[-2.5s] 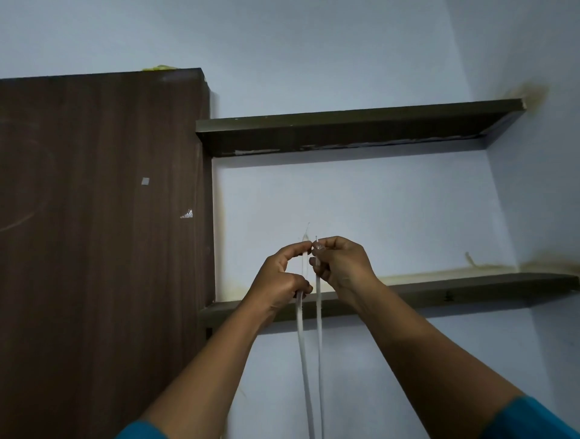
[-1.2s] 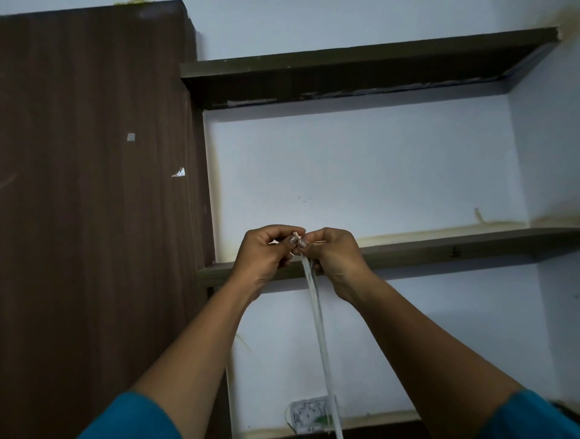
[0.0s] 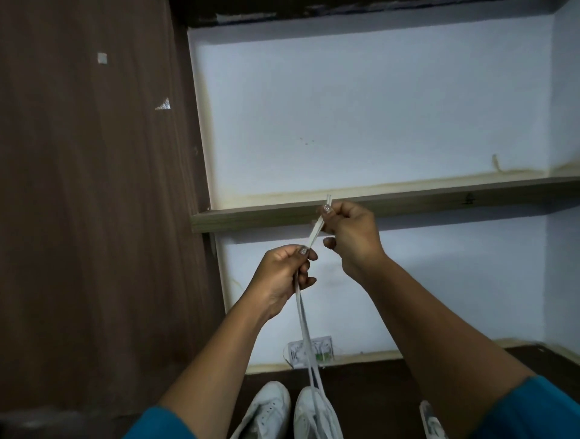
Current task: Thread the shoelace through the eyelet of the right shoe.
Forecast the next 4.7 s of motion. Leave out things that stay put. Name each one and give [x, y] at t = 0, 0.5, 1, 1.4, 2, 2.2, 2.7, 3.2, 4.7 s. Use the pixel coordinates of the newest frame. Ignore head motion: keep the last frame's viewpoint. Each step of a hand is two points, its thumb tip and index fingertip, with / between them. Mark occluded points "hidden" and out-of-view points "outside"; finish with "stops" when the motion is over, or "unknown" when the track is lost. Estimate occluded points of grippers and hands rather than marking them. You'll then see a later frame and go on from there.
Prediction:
white shoelace: [302, 312] [297, 357] [293, 374] [302, 381] [309, 338] [313, 340] [300, 387] [304, 400] [330, 372]
left hand: [306, 248]/[317, 259] [302, 288]/[303, 297] [303, 313]/[304, 327] [311, 329]/[312, 339] [308, 339]/[306, 350] [309, 344]/[307, 355] [306, 351]/[306, 363] [310, 361]/[314, 371] [316, 376]/[322, 386]
right hand: [323, 209]/[318, 215] [304, 285]/[310, 288] [333, 284]/[326, 298] [317, 324]/[312, 324] [340, 313]/[341, 318] [361, 301]/[358, 308] [311, 362]/[321, 373] [312, 359]/[318, 378] [330, 355]/[332, 355]

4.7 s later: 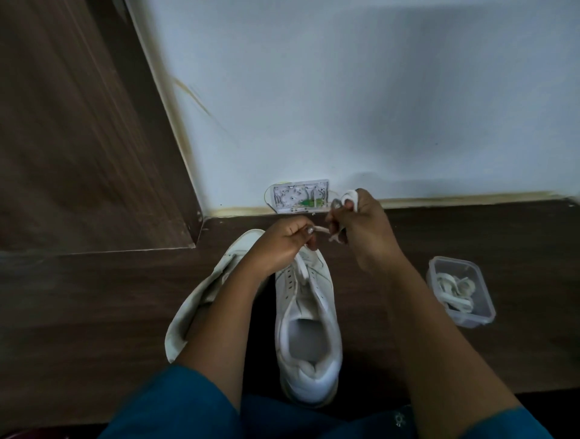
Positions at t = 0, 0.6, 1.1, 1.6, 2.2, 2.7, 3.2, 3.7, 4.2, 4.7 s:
white shoelace: [331, 226] [313, 237] [307, 237] [310, 232] [315, 232] [320, 235] [313, 227] [336, 201] [345, 196] [347, 199]
white right sneaker: [307, 326] [307, 326] [313, 324] [315, 325] [316, 326] [318, 324] [324, 326] stops
left hand: [310, 229]/[317, 241] [305, 247]/[316, 252] [304, 248]/[319, 247] [300, 244]/[319, 243] [304, 243]/[323, 241] [310, 246]/[327, 245] [300, 232]/[322, 221] [327, 202]/[334, 213] [325, 214]/[330, 228] [322, 229]/[324, 240]
right hand: [334, 205]/[339, 205] [316, 253]/[318, 237] [323, 237]/[311, 220] [327, 231]/[321, 217] [331, 234]/[324, 214] [328, 239]/[322, 217] [323, 224]/[320, 219] [326, 205]/[342, 195] [339, 204]/[355, 196] [339, 208]/[357, 202]

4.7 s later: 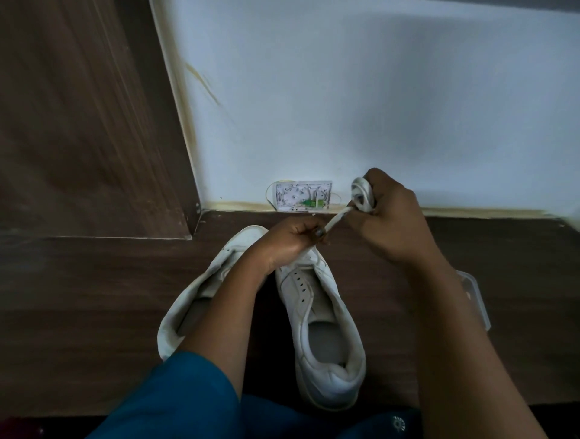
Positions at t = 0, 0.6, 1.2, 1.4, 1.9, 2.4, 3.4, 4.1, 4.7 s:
white shoelace: [355, 201] [321, 239] [326, 230] [336, 218] [331, 210] [317, 235] [344, 199] [385, 130] hidden
left hand: [326, 230]/[328, 241] [313, 232]/[320, 237] [313, 234]/[322, 239] [312, 237]/[324, 244] [310, 238]/[318, 235] [310, 233]/[320, 233] [315, 229]/[327, 231] outside unknown
right hand: [347, 210]/[368, 204] [310, 261]/[326, 242] [319, 238]/[327, 227] [328, 222]/[345, 212] [331, 199]/[350, 201] [299, 244]/[317, 239] [334, 202]/[349, 201] outside unknown

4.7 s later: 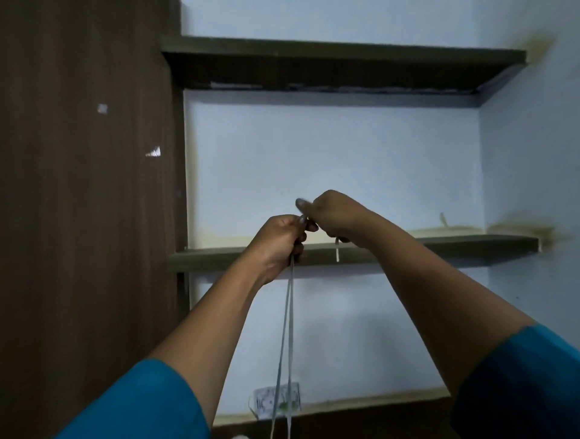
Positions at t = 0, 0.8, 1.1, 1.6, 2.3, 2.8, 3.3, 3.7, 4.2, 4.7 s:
white shoelace: [289, 312] [296, 270] [294, 265] [290, 260] [293, 263] [285, 432] outside outside outside outside
left hand: [304, 216]/[316, 232] [310, 174]/[312, 178] [301, 158]/[306, 162] [294, 152]/[299, 153] [300, 147]/[300, 148] [278, 306]/[276, 313] outside outside outside/[285, 408] [257, 392]/[252, 378]
right hand: [299, 198]/[315, 224] [312, 158]/[309, 161] [308, 148]/[310, 146] [305, 134]/[305, 126] [298, 130]/[296, 128] [276, 295]/[273, 294] [308, 433]/[296, 417] outside [274, 410]/[271, 418] [269, 404]/[263, 388]

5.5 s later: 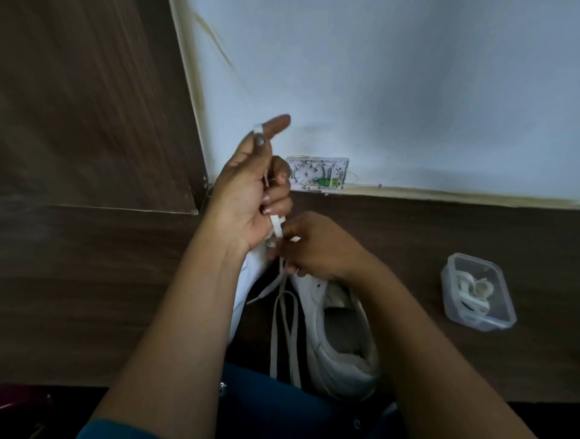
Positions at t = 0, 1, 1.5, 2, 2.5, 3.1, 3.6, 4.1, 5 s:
white shoelace: [282, 267] [287, 253] [283, 289] [285, 285] [285, 289] [330, 227] [334, 203] [315, 223] [292, 273]
white right sneaker: [337, 326] [337, 326] [338, 314] [338, 315] [337, 314] [339, 315] [338, 313] [331, 284] [327, 301]
left hand: [268, 134]/[292, 124] [286, 216]/[274, 230] [303, 249]/[309, 247] [298, 245]/[307, 249] [325, 249]/[310, 265] [327, 239]/[337, 237] [330, 218]/[337, 232] [309, 234]/[320, 228] [300, 238]/[304, 246]
right hand: [269, 246]/[272, 256] [314, 219]/[314, 219] [313, 246]/[320, 253] [324, 261]/[310, 253] [327, 242]/[324, 244] [359, 151]/[354, 150] [367, 154]/[361, 158] [327, 199]/[320, 216] [346, 245]/[328, 238]

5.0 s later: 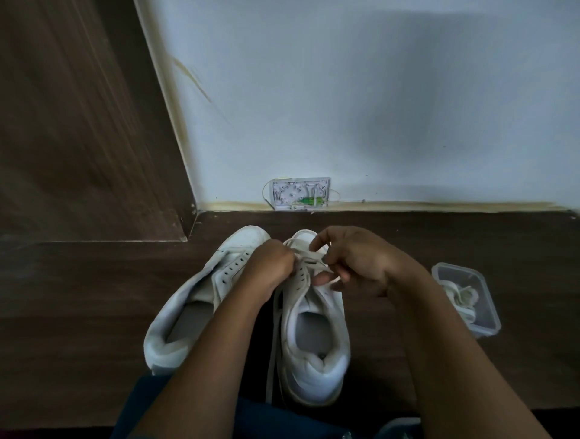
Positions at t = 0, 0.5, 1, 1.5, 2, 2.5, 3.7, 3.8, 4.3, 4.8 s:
white shoelace: [279, 294] [278, 288] [272, 308] [278, 297] [272, 277] [281, 263] [294, 269] [294, 273] [290, 294] [318, 252]
left hand: [285, 259]/[290, 266] [286, 232]/[287, 246] [287, 238]/[290, 243] [295, 232]/[305, 239] [283, 194]/[301, 199] [315, 199]/[323, 205] [316, 222]/[325, 230] [316, 232]/[333, 226] [325, 246]/[326, 221] [310, 270]/[321, 266]
right hand: [327, 264]/[309, 258] [298, 317]/[283, 330] [275, 242]/[300, 262] [296, 232]/[294, 236] [293, 209]/[281, 224] [347, 183]/[341, 190] [329, 218]/[328, 222] [313, 233]/[316, 247] [331, 236]/[332, 240] [324, 262]/[326, 253]

